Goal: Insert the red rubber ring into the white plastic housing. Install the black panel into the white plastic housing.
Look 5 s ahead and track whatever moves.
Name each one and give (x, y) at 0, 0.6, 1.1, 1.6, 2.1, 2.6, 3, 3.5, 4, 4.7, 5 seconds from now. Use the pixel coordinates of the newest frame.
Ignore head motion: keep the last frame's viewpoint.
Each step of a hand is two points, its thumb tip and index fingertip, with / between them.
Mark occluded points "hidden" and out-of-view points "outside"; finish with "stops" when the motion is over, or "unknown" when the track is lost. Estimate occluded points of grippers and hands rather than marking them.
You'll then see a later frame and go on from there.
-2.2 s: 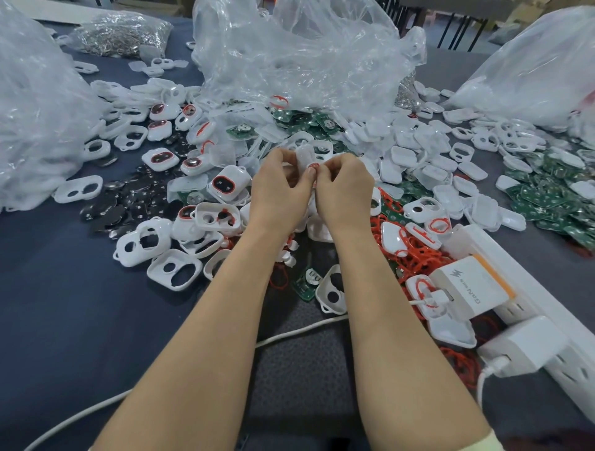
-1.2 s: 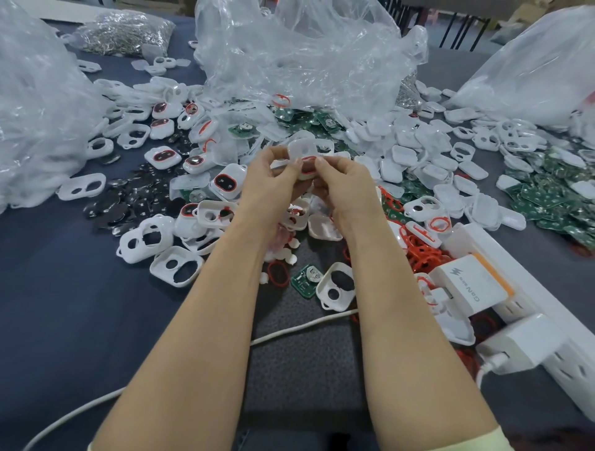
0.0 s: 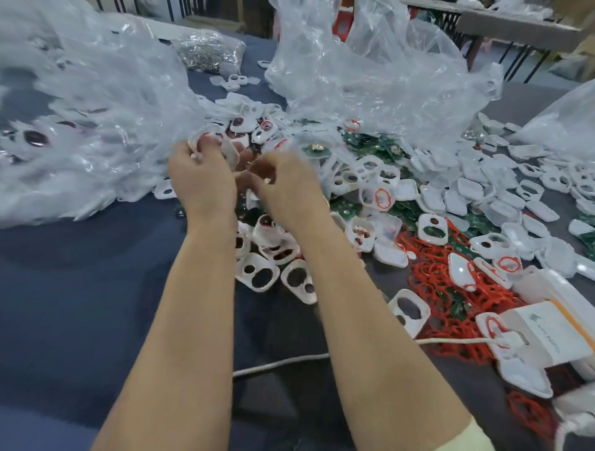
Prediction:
white plastic housing: (216, 146) (281, 151) (363, 175) (346, 169) (361, 172) (364, 176) (356, 181) (361, 182) (358, 184) (347, 174) (382, 178)
red rubber ring: (213, 139) (279, 144) hidden hidden hidden hidden hidden hidden hidden hidden (385, 170)
black oval panel: hidden (326, 154) (365, 165) (363, 169) (362, 172) (363, 177) (354, 184) (360, 184) (357, 186) (348, 173) (385, 171)
left hand: (208, 140)/(218, 145) (281, 150)/(289, 144) (353, 170)/(375, 171) (344, 168)/(357, 162) (354, 173)/(366, 165) (359, 180)/(370, 174) (350, 183)/(360, 179) (358, 182)/(364, 181) (350, 182)/(357, 183) (344, 171)/(346, 166) (357, 187)/(370, 160)
right hand: (243, 170)/(248, 167) (326, 155)/(331, 148) (366, 170)/(366, 168) (348, 175)/(344, 167) (363, 176)/(370, 166) (375, 175)/(375, 173) (366, 180)/(368, 180) (367, 183)/(369, 180) (363, 183)/(366, 182) (356, 171)/(355, 171) (391, 179)/(387, 171)

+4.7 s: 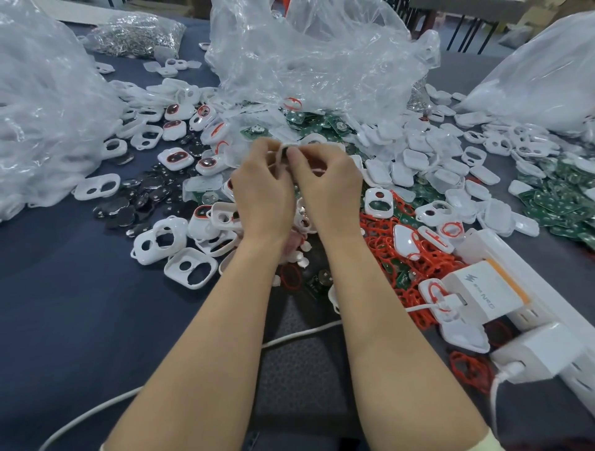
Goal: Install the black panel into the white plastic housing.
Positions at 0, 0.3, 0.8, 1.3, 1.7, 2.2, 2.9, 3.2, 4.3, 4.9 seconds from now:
white plastic housing: (285, 154) (323, 156) (314, 156) (273, 159) (255, 149) (253, 150) (261, 152) (275, 155) (290, 152) (293, 148)
black oval panel: (286, 153) (325, 148) (314, 149) (270, 154) (251, 146) (248, 146) (257, 148) (271, 151) (288, 146) (291, 143)
translucent silicone liner: (291, 243) (291, 243) (291, 243) (291, 243) (295, 221) (283, 206) hidden hidden (316, 201) (316, 201)
small white round button: hidden hidden hidden hidden hidden hidden (294, 244) (305, 205) (313, 154) (305, 157)
left hand: (281, 151)/(284, 147) (297, 167)/(308, 138) (294, 152)/(304, 143) (272, 153)/(272, 149) (253, 142)/(255, 139) (254, 149)/(254, 140) (262, 154)/(251, 146) (269, 157)/(268, 148) (291, 157)/(286, 149) (293, 156)/(287, 147)
right hand: (293, 151)/(294, 150) (333, 156)/(329, 149) (324, 150)/(326, 140) (324, 189)/(316, 187) (324, 215)/(306, 209) (281, 226)/(300, 221) (296, 242)/(300, 231) (307, 201)/(309, 202) (316, 155)/(316, 151) (306, 156)/(308, 155)

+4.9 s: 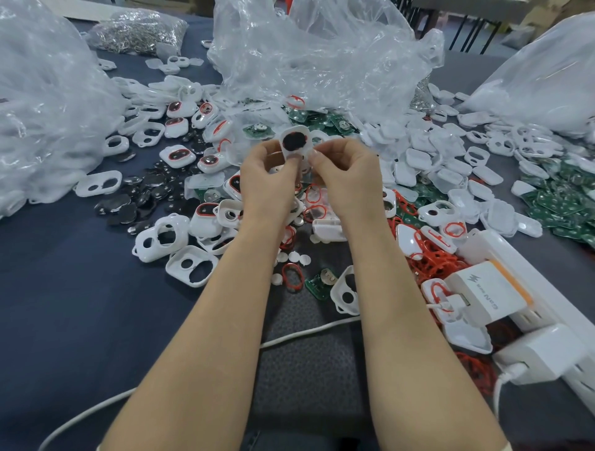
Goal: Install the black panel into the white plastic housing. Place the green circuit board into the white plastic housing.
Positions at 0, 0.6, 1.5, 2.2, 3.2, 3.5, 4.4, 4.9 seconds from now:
white plastic housing: (297, 146) (308, 144) (308, 152) (315, 146) (311, 149) (297, 151) stops
black oval panel: (295, 140) (304, 140) (306, 149) (314, 141) (310, 144) (297, 146) (293, 149) (294, 150)
translucent silicone liner: (317, 198) (317, 198) (317, 198) (317, 198) (317, 198) (317, 198) (317, 200) (335, 151)
left hand: (296, 154)/(290, 145) (306, 162)/(312, 149) (305, 161)/(312, 161) (315, 160)/(314, 149) (306, 156)/(309, 158) (295, 155)/(291, 143) stops
right hand: (309, 153)/(311, 153) (311, 153)/(326, 149) (312, 156)/(316, 160) (316, 156)/(315, 155) (314, 156)/(314, 158) (345, 197)/(339, 195) (328, 200)/(335, 190) (343, 152)/(342, 149)

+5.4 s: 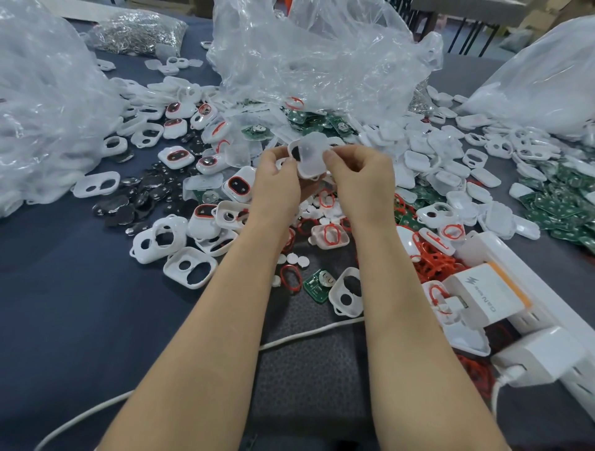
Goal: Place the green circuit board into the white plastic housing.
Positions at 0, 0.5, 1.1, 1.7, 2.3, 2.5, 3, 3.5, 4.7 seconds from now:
white plastic housing: (301, 156) (309, 159) (306, 158) (304, 159) (304, 159) (302, 159) (227, 132) (148, 127) (236, 137)
black oval panel: (297, 152) (307, 153) (306, 154) (304, 153) (304, 156) (301, 157) (223, 127) (143, 121) (234, 131)
translucent silicone liner: (313, 154) (310, 158) (307, 158) (304, 158) (304, 157) (302, 157) (226, 131) (144, 126) (231, 137)
left hand: (294, 161)/(297, 150) (297, 160)/(301, 151) (296, 161)/(301, 152) (298, 152)/(301, 150) (305, 160)/(298, 153) (305, 160)/(296, 154) (230, 129)/(217, 123) (147, 120)/(138, 119) (228, 128)/(229, 127)
right hand: (326, 150)/(324, 152) (330, 152)/(326, 156) (325, 156)/(324, 155) (318, 157)/(319, 158) (316, 153)/(318, 152) (313, 153)/(316, 154) (302, 157)/(294, 157) (212, 172)/(200, 171) (277, 126)/(286, 123)

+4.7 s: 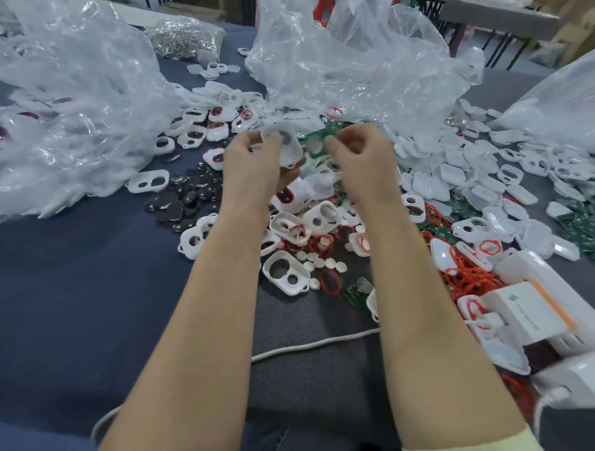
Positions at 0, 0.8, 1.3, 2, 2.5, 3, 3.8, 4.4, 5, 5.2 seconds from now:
white plastic housing: (283, 144) (349, 189) (349, 190) (350, 189) (350, 188) (353, 175) (351, 172) (344, 175) stops
green circuit board: (318, 141) (352, 183) (350, 184) (351, 184) (350, 183) (350, 173) (350, 171) (343, 172) stops
white back cover: hidden hidden hidden hidden hidden hidden hidden (408, 182) (378, 157) (375, 155)
left hand: (277, 135)/(277, 134) (335, 169)/(350, 170) (335, 172)/(349, 171) (335, 173)/(350, 173) (336, 170)/(349, 172) (347, 182)/(353, 169) (349, 182)/(358, 165) (343, 175)/(345, 160) stops
right hand: (323, 136)/(332, 133) (361, 166)/(353, 165) (360, 170)/(349, 168) (362, 167)/(350, 166) (360, 165)/(348, 162) (357, 167)/(351, 170) (360, 168)/(350, 162) (406, 194)/(404, 190) (382, 165)/(390, 147) (379, 164)/(385, 144)

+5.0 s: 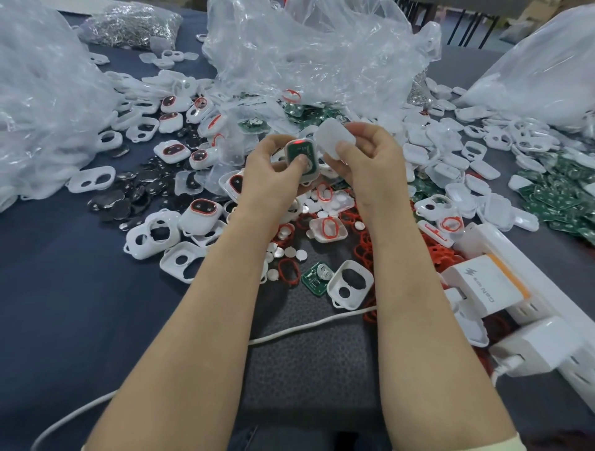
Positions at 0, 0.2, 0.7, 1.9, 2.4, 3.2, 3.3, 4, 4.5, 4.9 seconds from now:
white plastic housing: (301, 159) (297, 158) (293, 155) (296, 157) (294, 157) (290, 156) (288, 155) (294, 153) (290, 151) (290, 149)
green circuit board: (300, 156) (296, 156) (292, 152) (295, 154) (293, 154) (289, 152) (287, 153) (293, 150) stops
white back cover: (334, 139) (330, 136) (326, 149) (327, 150) (319, 147) (322, 151) (320, 151) (324, 136) (330, 134) (329, 131)
left hand: (301, 156)/(300, 141) (298, 156)/(297, 142) (293, 154)/(290, 139) (290, 152)/(290, 141) (289, 149)/(287, 143) (288, 149)/(288, 143) (281, 148)/(282, 143) (297, 154)/(291, 138) (294, 152)/(285, 140) (268, 139)/(278, 138)
right hand: (339, 146)/(345, 127) (335, 145)/(339, 124) (332, 146)/(330, 138) (337, 154)/(335, 140) (316, 144)/(307, 142) (306, 145)/(304, 146) (330, 142)/(321, 136) (335, 145)/(334, 133) (338, 146)/(345, 126) (336, 145)/(337, 132)

